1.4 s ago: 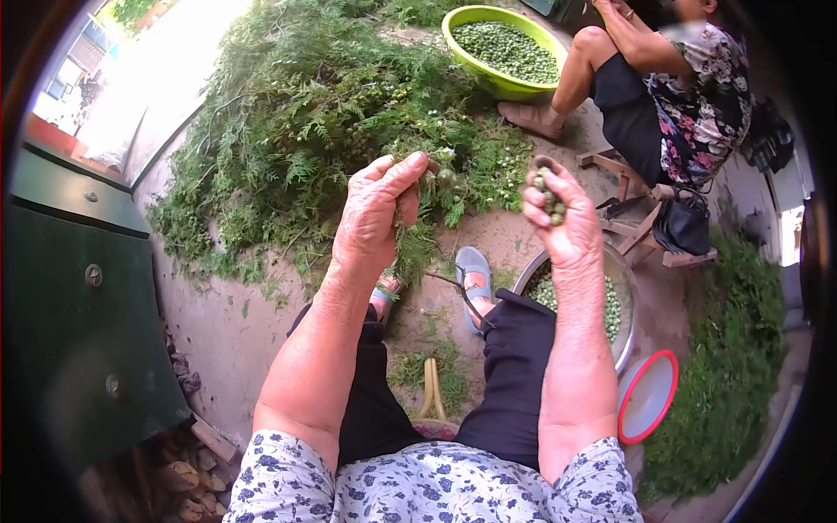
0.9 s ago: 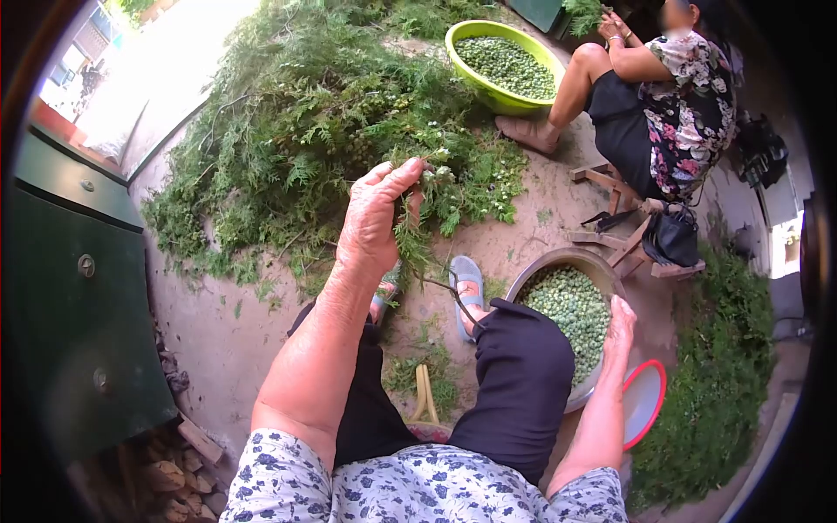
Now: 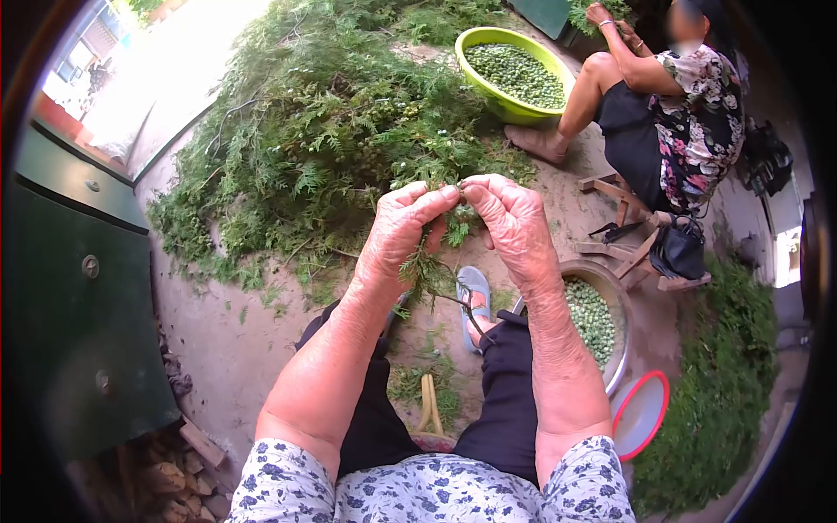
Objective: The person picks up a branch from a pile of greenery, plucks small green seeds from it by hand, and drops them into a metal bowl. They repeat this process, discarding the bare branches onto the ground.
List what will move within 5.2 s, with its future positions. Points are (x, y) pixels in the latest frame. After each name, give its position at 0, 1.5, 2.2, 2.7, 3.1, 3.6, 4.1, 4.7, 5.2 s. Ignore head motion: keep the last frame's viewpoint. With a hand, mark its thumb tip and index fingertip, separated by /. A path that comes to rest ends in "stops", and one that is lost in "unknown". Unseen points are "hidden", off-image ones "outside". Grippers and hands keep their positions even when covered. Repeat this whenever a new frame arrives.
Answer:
forked cypress branch: (426, 261) (442, 263) (443, 261) (450, 268) (419, 244) (419, 244) (419, 244) (383, 282) (355, 252)
small cypress leaf tuft: hidden hidden hidden hidden (332, 221) (309, 221) (325, 227) (285, 212) hidden
handful of green seeds: hidden hidden (493, 206) (496, 217) (599, 233) hidden hidden hidden hidden
left hand: (452, 191)/(449, 202) (466, 190)/(461, 202) (453, 178)/(445, 198) (481, 209)/(474, 215) (335, 149)/(342, 179) (305, 159)/(320, 170) (326, 164)/(340, 180) (245, 190)/(260, 187) (232, 206)/(243, 203)
right hand: (470, 186)/(463, 191) (469, 197)/(466, 202) (513, 186)/(498, 176) (510, 184)/(501, 186) (600, 221)/(601, 209) (614, 314)/(614, 305) (575, 269)/(579, 245) (488, 294)/(492, 284) (441, 222)/(436, 214)

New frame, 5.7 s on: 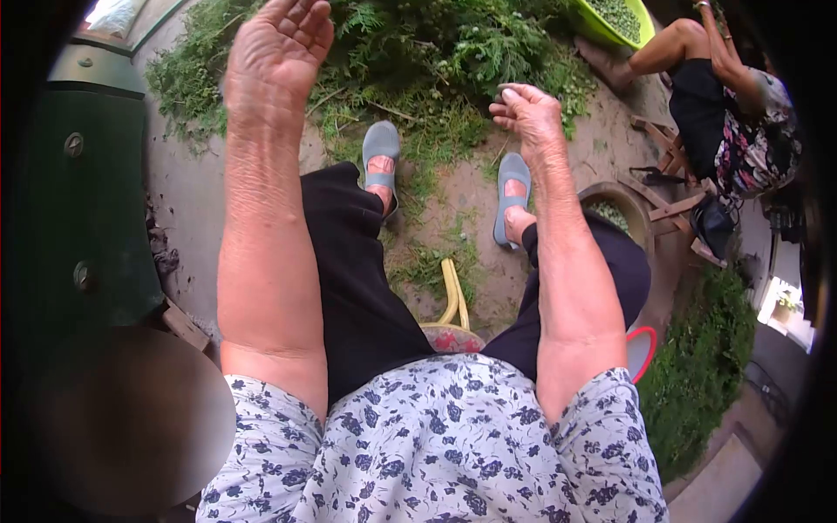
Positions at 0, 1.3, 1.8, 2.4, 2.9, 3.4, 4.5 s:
leafy cypress sprig with green seeds: hidden hidden hidden (460, 110) (460, 110) (460, 110) (456, 133)
right hand: (505, 90)/(499, 87) (431, 245)/(430, 239) (426, 244)/(426, 238) (461, 160)/(452, 170) (629, 154)/(624, 148) (600, 142)/(595, 141) (460, 173)/(457, 168)

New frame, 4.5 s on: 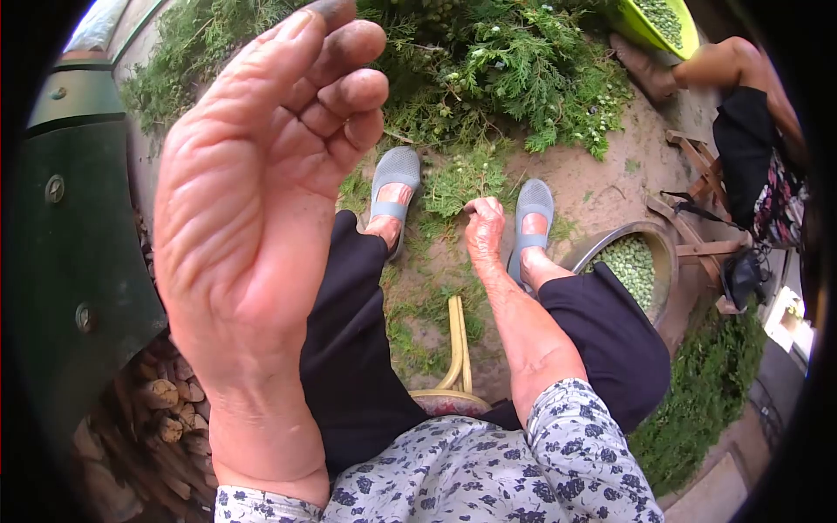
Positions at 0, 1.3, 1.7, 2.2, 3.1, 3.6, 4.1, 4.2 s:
left hand: (267, 56)/(332, 7) (658, 101)/(627, 56) (705, 193)/(695, 137) (714, 186)/(700, 116) (709, 197)/(709, 145) (693, 175)/(688, 123) (712, 185)/(698, 169) (715, 186)/(694, 194)
right hand: (472, 212)/(469, 208) (555, 285)/(568, 287) (703, 176)/(721, 155) (749, 169)/(737, 162) (705, 193)/(702, 153) (689, 169)/(689, 144) (739, 160)/(708, 124) (743, 164)/(713, 123)

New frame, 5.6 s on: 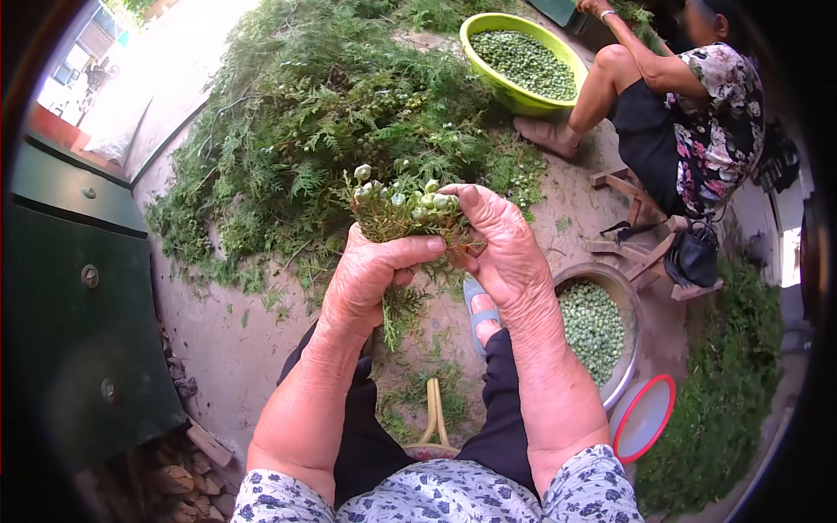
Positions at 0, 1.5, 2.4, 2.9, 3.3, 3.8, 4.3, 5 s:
leafy cypress sprig with green seeds: (405, 218) (409, 216) (410, 218) (400, 218) (403, 219) (401, 215) (394, 208) (385, 208)
handful of green seeds: hidden hidden hidden (493, 215) (491, 222) (488, 231) (485, 241) (477, 252)
left hand: (442, 245)/(434, 220) (444, 238)/(440, 216) (440, 229)/(437, 213) (432, 230)/(421, 215) (436, 234)/(427, 220) (433, 228)/(426, 215) (429, 222)/(418, 209) (422, 219)/(417, 209)
right hand: (473, 183)/(450, 196) (473, 194)/(464, 190) (476, 192)/(463, 197) (509, 178)/(488, 179) (467, 193)/(434, 199) (455, 202)/(442, 197) (476, 186)/(463, 184) (438, 222)/(433, 204)

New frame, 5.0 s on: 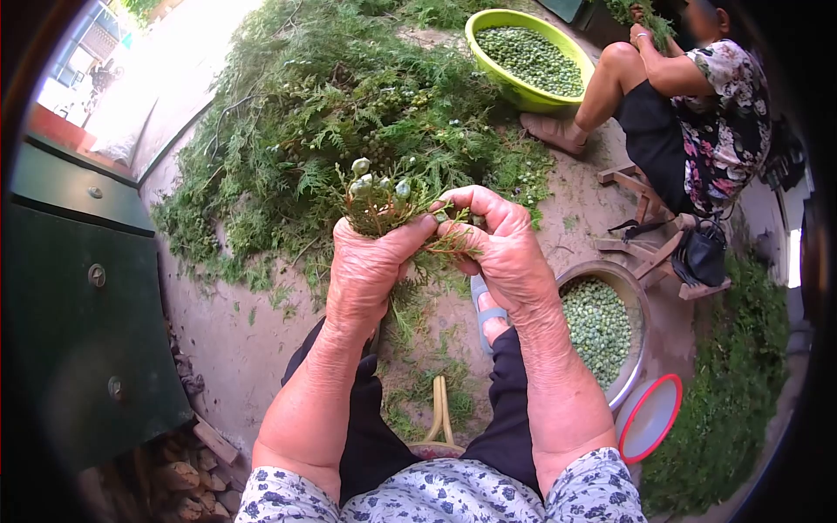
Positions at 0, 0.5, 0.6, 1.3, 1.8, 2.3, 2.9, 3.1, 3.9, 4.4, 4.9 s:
leafy cypress sprig with green seeds: (390, 209) (394, 215) (399, 217) (430, 368) (442, 480) (446, 504) (429, 475) (454, 465) (449, 452) (444, 442) (444, 447)
handful of green seeds: (482, 252) (476, 260) (479, 260) (598, 324) hidden hidden hidden hidden hidden hidden hidden
left hand: (427, 219)/(421, 210) (426, 218)/(425, 218) (432, 222)/(429, 221) (441, 387)/(451, 355) (447, 500)/(444, 460) (449, 515)/(459, 501) (413, 490)/(385, 475) (449, 509)/(427, 442) (448, 463)/(450, 447) (449, 450)/(450, 436) (453, 453)/(455, 444)
right hand: (443, 222)/(438, 204) (465, 202)/(453, 197) (465, 201)/(456, 195) (617, 307)/(609, 299) (674, 377)/(650, 356) (631, 441)/(631, 428) (436, 488)/(434, 478) (467, 477)/(458, 467) (458, 453)/(452, 443) (448, 447)/(446, 436) (461, 449)/(469, 438)

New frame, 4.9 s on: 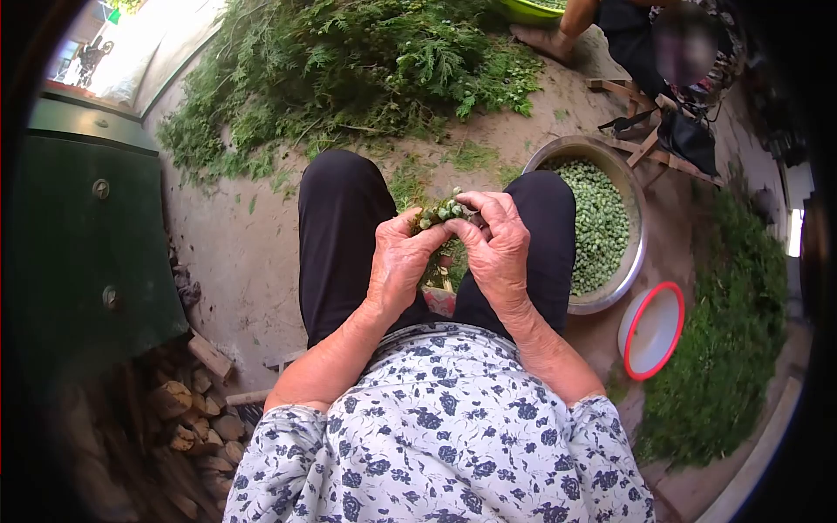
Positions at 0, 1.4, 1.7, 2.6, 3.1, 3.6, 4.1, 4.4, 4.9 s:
leafy cypress sprig with green seeds: (439, 217) (442, 236) (440, 237) (438, 241) (426, 233) (433, 234) (432, 230) (432, 237) (442, 237)
left hand: (450, 225)/(451, 216) (454, 239)/(457, 237) (455, 244)/(458, 241) (454, 246)/(457, 240) (443, 234)/(446, 236) (448, 234)/(448, 243) (451, 233)/(446, 246) (449, 238)/(438, 255) (459, 241)/(449, 254)
right hand: (458, 220)/(466, 200) (474, 212)/(464, 224) (469, 211)/(460, 227) (459, 218)/(453, 228) (469, 218)/(463, 215) (459, 222)/(449, 229) (448, 236)/(445, 222) (441, 244)/(441, 226) (456, 224)/(453, 223)

